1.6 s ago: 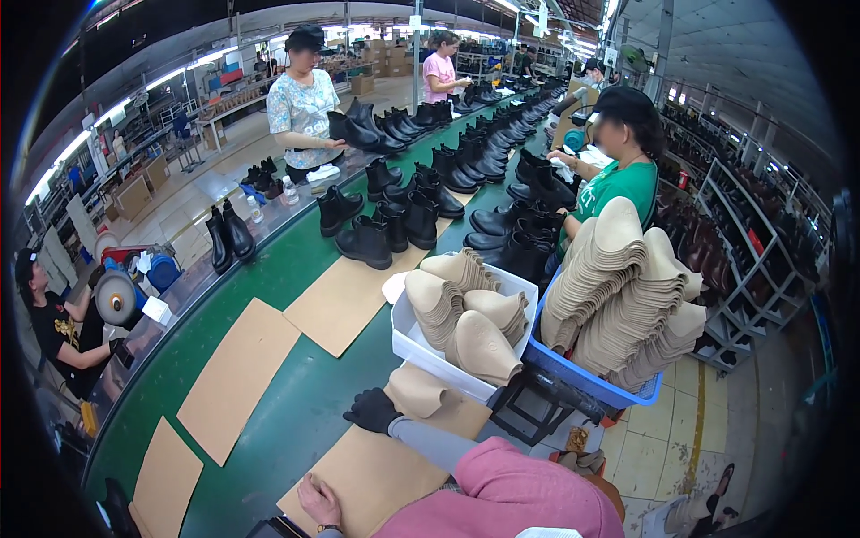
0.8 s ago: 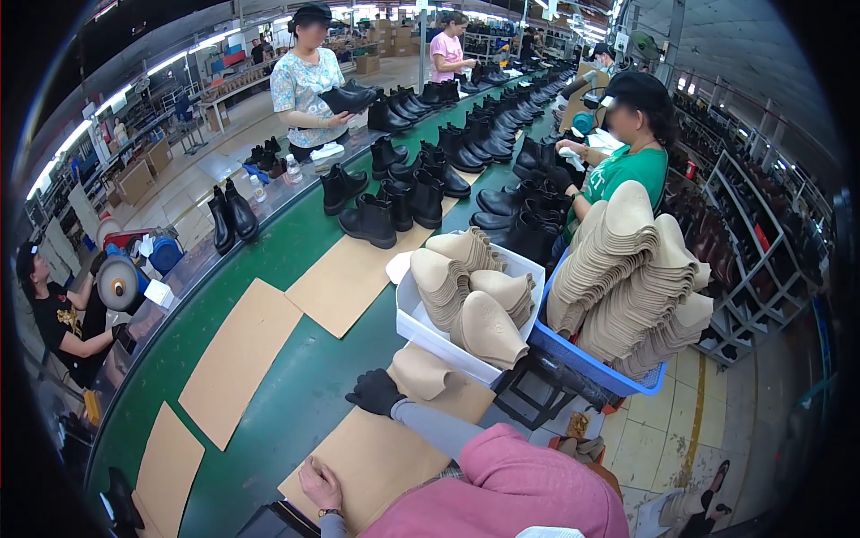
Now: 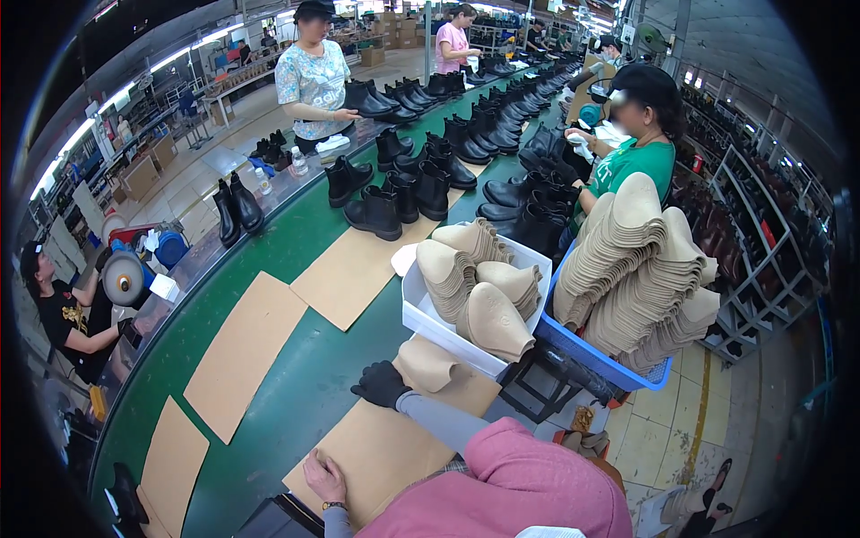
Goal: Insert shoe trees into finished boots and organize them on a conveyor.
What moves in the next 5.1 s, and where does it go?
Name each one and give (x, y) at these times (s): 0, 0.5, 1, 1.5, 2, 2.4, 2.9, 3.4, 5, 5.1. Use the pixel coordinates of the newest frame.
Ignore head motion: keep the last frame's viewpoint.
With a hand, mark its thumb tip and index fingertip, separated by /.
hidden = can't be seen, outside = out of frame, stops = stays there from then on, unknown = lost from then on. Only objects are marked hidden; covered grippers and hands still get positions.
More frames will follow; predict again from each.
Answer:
right hand: (355, 390)/(369, 389) (354, 391)/(369, 389) (352, 390)/(366, 389) (357, 390)/(371, 387) (358, 389)/(374, 385) (360, 387)/(376, 382) (360, 385)/(376, 381) (361, 385)/(377, 381) (206, 373)/(197, 321) (212, 374)/(203, 323)

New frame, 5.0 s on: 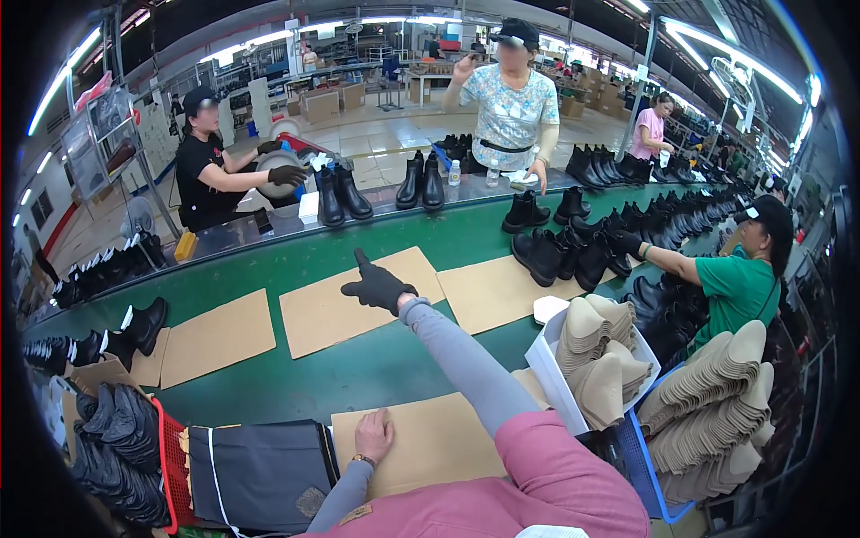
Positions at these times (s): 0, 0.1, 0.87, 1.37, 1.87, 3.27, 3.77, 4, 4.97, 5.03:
right hand: (348, 293)/(363, 251) (352, 298)/(366, 255) (389, 359)/(392, 342) (419, 402)/(429, 404) (423, 393)/(437, 397) (419, 392)/(436, 395) (421, 392)/(437, 392) (448, 389)/(455, 380) (461, 379)/(472, 384) (460, 377)/(473, 385)

